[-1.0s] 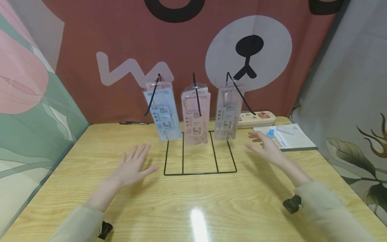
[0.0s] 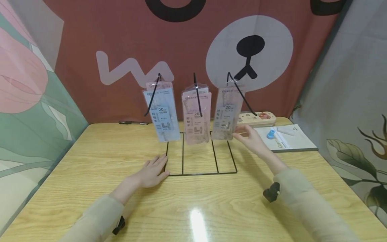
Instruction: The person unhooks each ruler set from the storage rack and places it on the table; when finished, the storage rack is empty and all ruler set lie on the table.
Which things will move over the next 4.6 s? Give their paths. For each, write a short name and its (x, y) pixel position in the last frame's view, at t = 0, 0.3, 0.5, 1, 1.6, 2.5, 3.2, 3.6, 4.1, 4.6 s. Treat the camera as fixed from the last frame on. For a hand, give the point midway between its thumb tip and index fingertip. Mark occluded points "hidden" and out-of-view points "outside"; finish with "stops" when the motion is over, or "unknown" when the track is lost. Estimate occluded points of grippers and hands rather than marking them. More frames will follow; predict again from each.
grayish-purple ruler set packet: (227, 112) (227, 113) (229, 115) (230, 124) (246, 150) (282, 146) (268, 161) (260, 163) stops
right hand: (236, 131) (233, 131) (231, 130) (233, 140) (250, 168) (293, 163) (279, 169) (277, 151) (252, 139) (234, 128)

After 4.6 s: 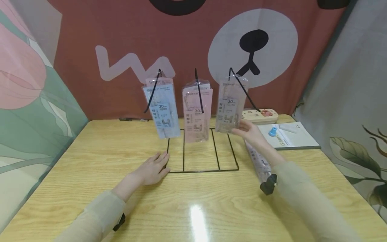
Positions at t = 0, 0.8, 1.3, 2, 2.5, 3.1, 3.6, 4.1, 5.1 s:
grayish-purple ruler set packet: (230, 105) (231, 114) (242, 137) (275, 155) (284, 158) (294, 161) stops
right hand: (236, 125) (233, 133) (248, 160) (289, 176) unknown

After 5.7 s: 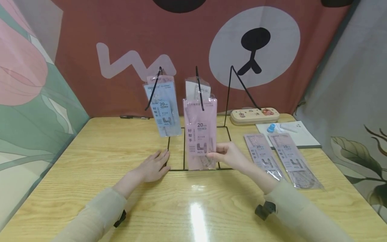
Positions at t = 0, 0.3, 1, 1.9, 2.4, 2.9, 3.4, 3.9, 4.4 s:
pink ruler set packet: (201, 134) (205, 150) (230, 169) (322, 148) (318, 152) (315, 157) stops
right hand: (208, 154) (214, 171) (243, 190) (338, 159) unknown

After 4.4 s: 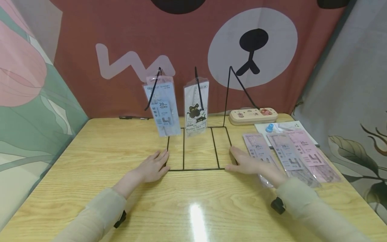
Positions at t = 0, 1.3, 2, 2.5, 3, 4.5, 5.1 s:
blue ruler set packet: (162, 110) (162, 109) (162, 117) (153, 140) (94, 124) (138, 158) (138, 158)
pink ruler set packet: (160, 79) (160, 79) (160, 79) (160, 79) (160, 79) (160, 79) (163, 100)
left hand: (171, 159) (161, 122) (165, 134) (155, 157) (113, 149) (145, 119) (163, 115)

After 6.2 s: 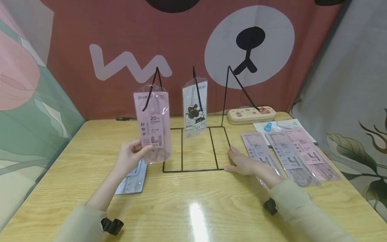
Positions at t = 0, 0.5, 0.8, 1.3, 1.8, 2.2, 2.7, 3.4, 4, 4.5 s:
pink ruler set packet: (153, 126) (144, 151) (113, 159) (98, 170) (109, 173) stops
white ruler set packet with black cat print: (195, 108) (195, 108) (195, 108) (195, 108) (195, 108) (195, 108) (195, 108) (195, 117) (198, 153) (132, 159)
left hand: (154, 146) (143, 172) (116, 183) (96, 180) (98, 159) (144, 133) (190, 122) (196, 136) (195, 173) (127, 178)

